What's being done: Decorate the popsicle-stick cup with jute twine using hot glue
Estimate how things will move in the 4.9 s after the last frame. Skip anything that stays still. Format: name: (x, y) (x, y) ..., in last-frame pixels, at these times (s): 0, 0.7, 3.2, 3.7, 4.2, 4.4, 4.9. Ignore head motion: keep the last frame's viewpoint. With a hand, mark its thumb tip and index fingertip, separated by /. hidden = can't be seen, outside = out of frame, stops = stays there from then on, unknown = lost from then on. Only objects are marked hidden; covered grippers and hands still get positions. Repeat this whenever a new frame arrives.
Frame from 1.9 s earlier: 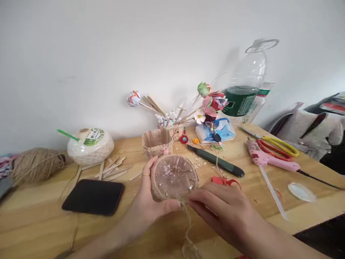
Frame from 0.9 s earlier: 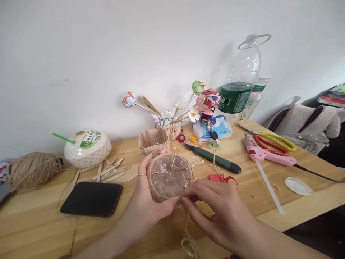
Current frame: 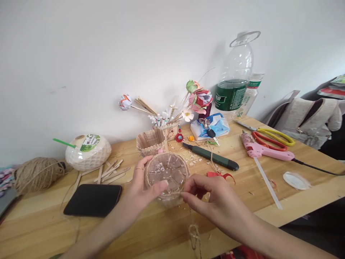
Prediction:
round popsicle-stick cup: (167, 178) (169, 176) (187, 185) (193, 181) (191, 180) stops
pink hot glue gun: (261, 150) (261, 150) (319, 214) (298, 211) (300, 212) (298, 210) (297, 205)
jute twine strand: (182, 194) (186, 198) (204, 220) (207, 219) (209, 221) (208, 222) (207, 225)
left hand: (164, 176)/(153, 157) (174, 188)/(162, 153) (191, 200)/(168, 159) (200, 196)/(172, 158) (200, 196)/(171, 156) (199, 198)/(170, 157) (195, 200)/(169, 158)
right hand: (184, 192)/(185, 202) (188, 195)/(187, 201) (270, 197)/(264, 199) (265, 205)/(265, 204) (275, 211)/(268, 203) (274, 208)/(267, 203) (271, 198)/(271, 200)

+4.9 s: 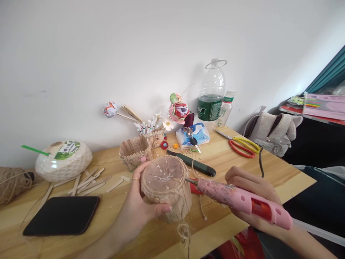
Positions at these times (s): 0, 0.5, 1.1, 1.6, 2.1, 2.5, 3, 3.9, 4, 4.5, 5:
round popsicle-stick cup: (166, 186) (165, 187) (146, 191) (138, 192) (139, 190) (137, 190) (137, 188) (137, 188) stops
pink hot glue gun: (241, 201) (241, 196) (229, 160) (225, 162) stops
jute twine strand: (184, 231) (184, 233) (165, 245) (165, 245) (155, 220) (163, 208) (161, 222) (164, 200) (164, 200) (164, 200) (166, 195)
left hand: (170, 205)/(150, 164) (169, 209)/(149, 164) (143, 218)/(135, 167) (126, 202)/(126, 175) (129, 211)/(136, 216) (130, 218)/(139, 216) (129, 219)/(139, 215) (127, 217)/(138, 214) (127, 217)/(139, 214) (136, 221)/(148, 212) (136, 219)/(147, 213)
right hand: (229, 198)/(232, 200) (227, 193)/(233, 197) (227, 161)/(228, 161) (229, 161)/(225, 157) (150, 254)/(151, 245) (162, 209)/(165, 216) (159, 225)/(159, 231) (161, 193)/(167, 206) (160, 194)/(167, 206) (158, 194)/(167, 200) (159, 191)/(166, 193)

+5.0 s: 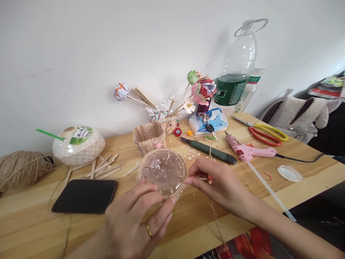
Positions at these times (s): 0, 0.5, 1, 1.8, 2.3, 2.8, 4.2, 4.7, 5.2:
round popsicle-stick cup: (162, 174) (161, 175) (159, 175) (154, 196) (153, 201) (155, 182) (154, 182) (151, 181) (152, 179)
jute twine strand: (186, 183) (196, 209) (196, 209) (196, 209) (196, 209) (196, 209) (176, 225) (193, 219) (208, 214)
left hand: (163, 207)/(174, 201) (148, 211)/(168, 204) (157, 209)/(132, 161) (159, 220)/(136, 150) (164, 226)/(142, 151) (150, 216)/(136, 156) (150, 200)/(140, 161) (147, 193)/(136, 158) (147, 193)/(132, 156)
right hand: (184, 179)/(190, 181) (181, 180)/(175, 158) (175, 181)/(179, 168) (178, 203)/(164, 180) (164, 240)/(149, 203) (173, 215)/(170, 176) (172, 239)/(170, 219) unknown

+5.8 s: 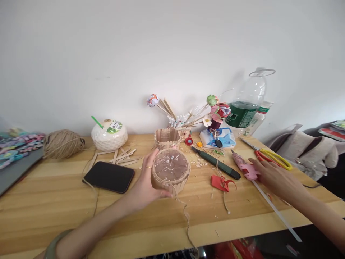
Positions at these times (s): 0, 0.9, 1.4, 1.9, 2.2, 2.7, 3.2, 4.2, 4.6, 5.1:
round popsicle-stick cup: (170, 171) (193, 174) (199, 173) (199, 172) (198, 173) (197, 174) (196, 174) (176, 174) (179, 172) (176, 171)
pink hot glue gun: (252, 171) (275, 216) (273, 214) (270, 212) (272, 211) (270, 205) (264, 199) (253, 169) stops
jute twine strand: (187, 218) (187, 218) (187, 218) (187, 218) (187, 218) (187, 218) (187, 218) (187, 218) (187, 218) (187, 201)
left hand: (174, 194)/(158, 149) (204, 195)/(176, 155) (210, 195)/(184, 156) (208, 195)/(183, 156) (207, 195)/(181, 156) (205, 196)/(182, 156) (204, 197)/(180, 158) (168, 199)/(167, 147) (171, 198)/(178, 178) (166, 184)/(172, 181)
right hand: (260, 171)/(251, 165) (254, 201)/(251, 208) unknown

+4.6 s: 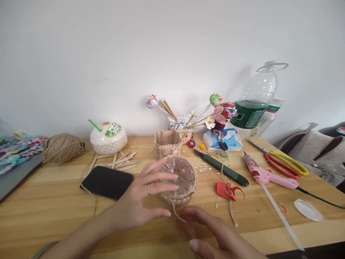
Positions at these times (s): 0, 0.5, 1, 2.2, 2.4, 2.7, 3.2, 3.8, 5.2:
round popsicle-stick cup: (178, 181) (176, 179) (174, 179) (176, 180) (177, 181) (176, 180) (176, 179) (176, 177) (171, 189)
jute twine strand: (181, 218) (186, 213) (190, 205) (199, 196) (199, 193) (197, 191) (195, 189) (196, 185) (191, 235)
left hand: (169, 211)/(177, 188) (164, 194)/(170, 192) (162, 195)/(170, 192) (158, 198)/(167, 195) (158, 199)/(167, 196) (163, 208)/(175, 197) (171, 219)/(181, 203) (180, 221)/(189, 192) (155, 196)/(168, 174)

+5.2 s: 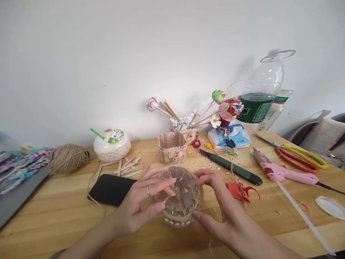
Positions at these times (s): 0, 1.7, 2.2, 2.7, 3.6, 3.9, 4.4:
round popsicle-stick cup: (180, 196) (178, 197) (181, 205) (179, 210) (166, 187) (164, 186) (167, 194)
left hand: (164, 206)/(176, 181) (172, 249)/(156, 171) (170, 221)/(161, 183) (160, 228)/(150, 230) (130, 190)/(135, 164) (162, 201)/(166, 198) (156, 193)/(152, 202)

